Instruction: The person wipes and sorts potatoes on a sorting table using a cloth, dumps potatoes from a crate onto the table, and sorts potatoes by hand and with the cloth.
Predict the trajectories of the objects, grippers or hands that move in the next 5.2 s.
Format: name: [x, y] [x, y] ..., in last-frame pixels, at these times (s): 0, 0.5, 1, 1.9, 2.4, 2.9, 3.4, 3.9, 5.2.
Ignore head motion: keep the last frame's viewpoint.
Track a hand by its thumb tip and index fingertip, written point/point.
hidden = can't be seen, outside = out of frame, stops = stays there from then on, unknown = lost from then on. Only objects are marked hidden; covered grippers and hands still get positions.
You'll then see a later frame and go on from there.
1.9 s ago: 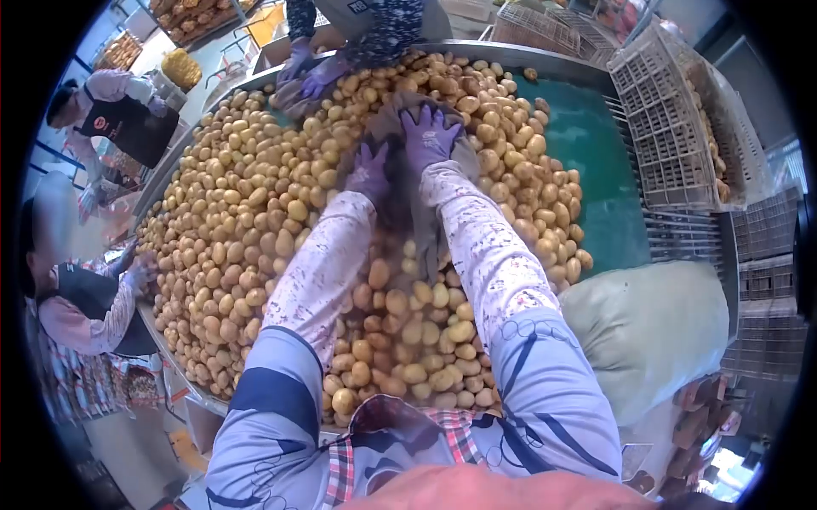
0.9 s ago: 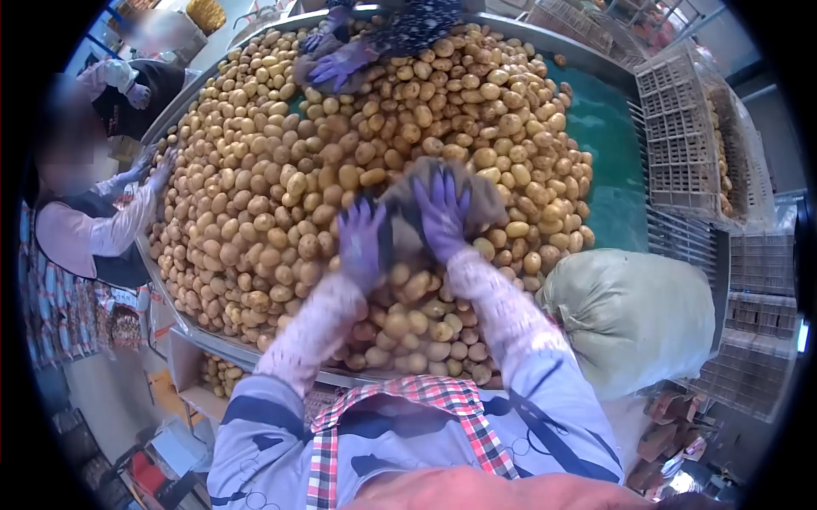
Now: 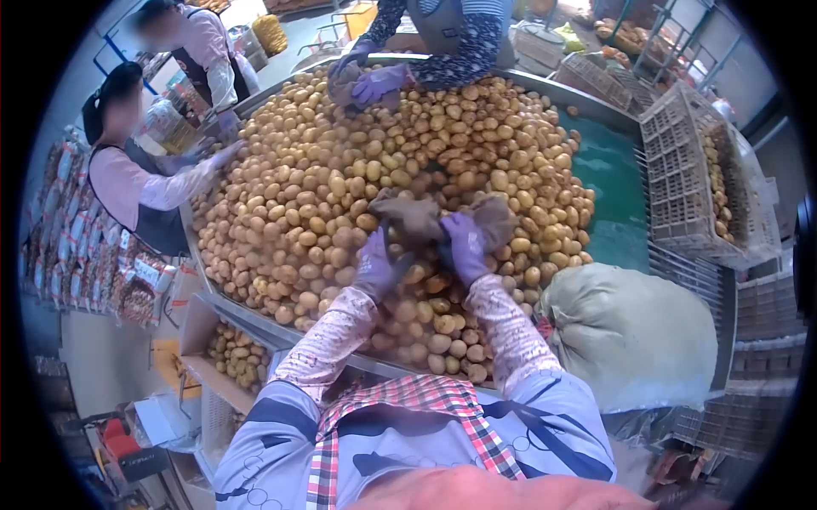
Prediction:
brown-grey wiping cloth: [428, 221] [431, 241] [422, 138] [417, 253] [411, 161] [424, 277] [420, 179] [423, 204] [428, 275]
left hand: [412, 257]/[387, 222] [404, 264]/[408, 238] [395, 167]/[400, 138] [397, 284]/[397, 253] [416, 181]/[393, 158] [394, 304]/[400, 275] [420, 217]/[409, 189] [408, 237]/[409, 225] [384, 323]/[386, 301]
right hand: [446, 231]/[440, 219] [440, 261]/[434, 240] [406, 148]/[404, 138] [436, 274]/[434, 248] [428, 152]/[428, 140] [444, 307]/[442, 290] [444, 186]/[444, 168] [437, 227]/[435, 221] [433, 150]/[431, 148]

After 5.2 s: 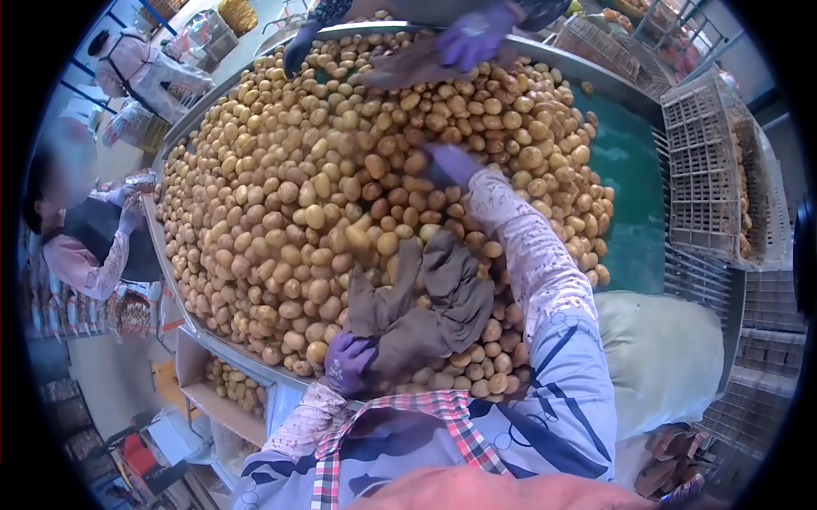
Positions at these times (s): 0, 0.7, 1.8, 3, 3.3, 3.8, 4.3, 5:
brown-grey wiping cloth: [424, 316] [408, 324] [394, 380] [435, 330] [479, 271] [456, 181] [444, 323] [477, 175]
left hand: [378, 372]/[377, 350] [375, 372]/[375, 348] [368, 321]/[375, 284] [401, 349]/[382, 310] [435, 295]/[419, 251] [430, 264]/[431, 246] [368, 296]/[369, 288] [332, 291]/[310, 266]
right hand: [422, 149]/[419, 144] [413, 216]/[418, 190] [375, 366]/[380, 279] [500, 330]/[511, 305] [506, 254]/[536, 236] [450, 137]/[451, 119] [455, 305]/[468, 279] [480, 134]/[499, 113]

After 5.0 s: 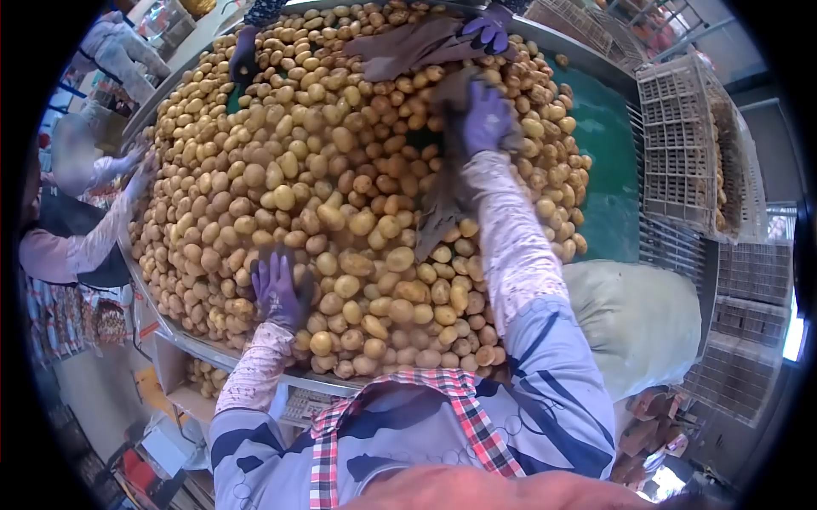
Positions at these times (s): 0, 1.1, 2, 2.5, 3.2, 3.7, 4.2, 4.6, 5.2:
brown-grey wiping cloth: [453, 147] [468, 165] [421, 154] [360, 168] [409, 216] [390, 176] [448, 289] [451, 201] [430, 250]
left hand: [309, 276]/[283, 252] [303, 276]/[282, 251] [302, 281]/[281, 255] [304, 276]/[283, 252] [386, 244]/[388, 214] [391, 211]/[375, 168] [437, 318]/[417, 256] [429, 223]/[425, 192] [400, 295]/[400, 264]
right hand: [455, 104]/[475, 84] [489, 112]/[512, 96] [488, 105]/[486, 82] [363, 166]/[363, 152] [432, 234]/[429, 206] [423, 168]/[422, 150] [479, 285]/[489, 261] [461, 197]/[464, 171] [452, 228]/[448, 224]

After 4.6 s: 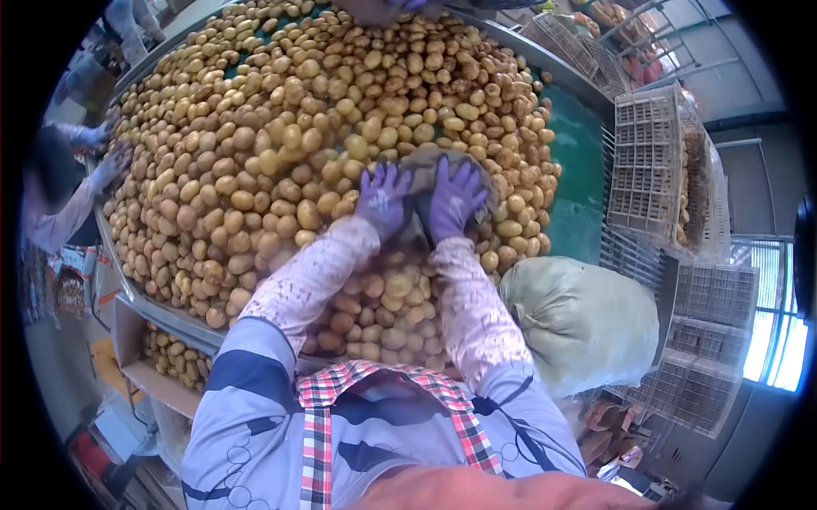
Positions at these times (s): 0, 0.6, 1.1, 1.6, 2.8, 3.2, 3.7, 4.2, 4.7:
brown-grey wiping cloth: [431, 185] [408, 223] [417, 231] [405, 186] [380, 177] [378, 152] [484, 219] [476, 180] [374, 177]
left hand: [408, 204]/[407, 175] [375, 267]/[378, 236] [381, 161]/[383, 139] [410, 147]/[400, 135] [319, 205]/[316, 190] [329, 204]/[330, 202] [347, 246]/[346, 235] [358, 237]/[356, 225] [359, 234]/[357, 228]
right hand: [441, 183]/[446, 160] [429, 211]/[426, 207] [432, 240]/[438, 218] [416, 180]/[435, 165] [362, 177]/[361, 153] [357, 160]/[357, 142] [531, 208]/[545, 198] [521, 152]/[531, 148] [380, 178]/[389, 161]

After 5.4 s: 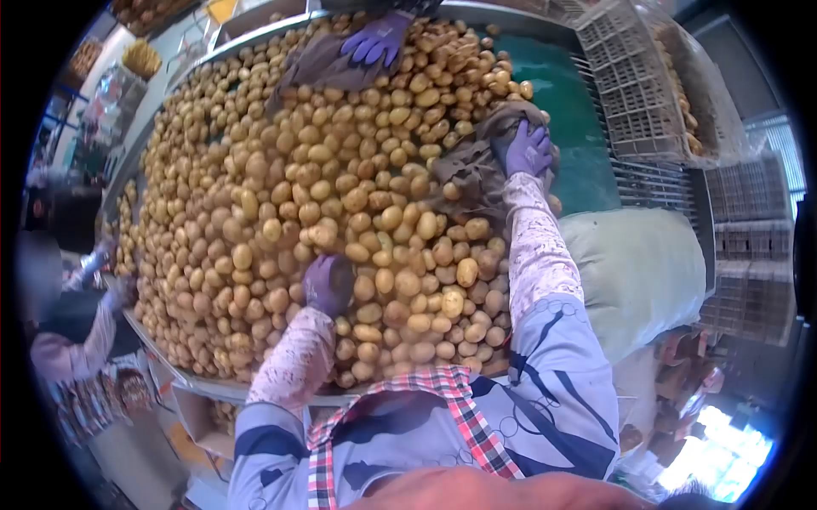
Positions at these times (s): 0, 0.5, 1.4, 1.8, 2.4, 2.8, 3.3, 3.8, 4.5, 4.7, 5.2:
brown-grey wiping cloth: [485, 159] [421, 192] [402, 178] [397, 199] [397, 199] [397, 199] [397, 199] [397, 199] [397, 199] [397, 199] [380, 206]
handful of yellow potatoes: hidden hidden hidden hidden hidden hidden hidden [323, 291] [335, 326] [345, 300] [340, 295]
pair of yellow potatoes: hidden hidden hidden hidden hidden [420, 113] [427, 146] [441, 205] hidden hidden hidden
left hand: [347, 264]/[342, 260] [351, 264]/[346, 258] [349, 264]/[341, 258] [350, 264]/[343, 257] [351, 263]/[343, 254] [352, 264]/[344, 254] [348, 270]/[340, 258] [338, 293]/[334, 274] [358, 326]/[346, 300] [377, 308]/[344, 288] [381, 305]/[346, 277]
right hand: [519, 131]/[525, 119] [409, 184]/[406, 169] [365, 165]/[390, 145] [455, 110]/[459, 109] [448, 96]/[454, 95] [427, 119]/[427, 104] [434, 177]/[427, 170] [432, 198]/[414, 190] [355, 319]/[360, 279] [371, 266]/[382, 231] [395, 183]/[401, 168]

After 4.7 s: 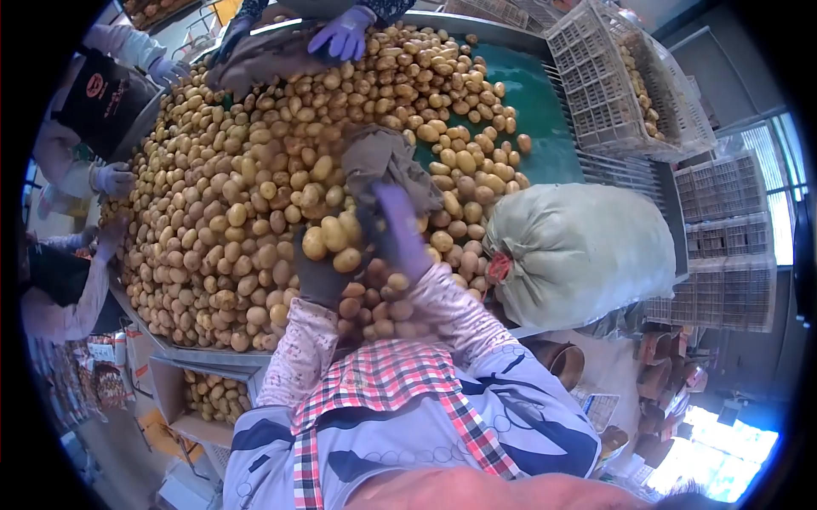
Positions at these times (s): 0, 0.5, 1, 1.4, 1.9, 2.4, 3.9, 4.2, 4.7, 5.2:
brown-grey wiping cloth: [386, 166] [367, 172] [375, 174] [375, 174] [375, 174] [361, 174] [306, 158] [303, 134] [336, 214] [357, 217]
handful of yellow potatoes: [334, 240] [330, 232] [314, 261] [306, 273] [278, 314] [229, 374] hidden hidden hidden hidden
yellow potato: hidden hidden [411, 140] [325, 234] hidden hidden hidden hidden hidden hidden
left hand: [363, 248]/[334, 229] [367, 243]/[337, 217] [341, 266]/[317, 245] [331, 277]/[289, 256] [257, 300]/[269, 285] [231, 381]/[234, 380] [292, 163]/[278, 133] [269, 128]/[263, 118] [302, 226]/[306, 212] [332, 247]/[316, 217]
right hand: [359, 214]/[370, 185] [383, 150]/[388, 139] [409, 150]/[408, 136] [328, 233]/[321, 209] [293, 301]/[281, 273] [365, 192]/[379, 185] [307, 153]/[305, 129] [287, 126]/[288, 106] [326, 220]/[330, 194] [364, 218]/[362, 196]

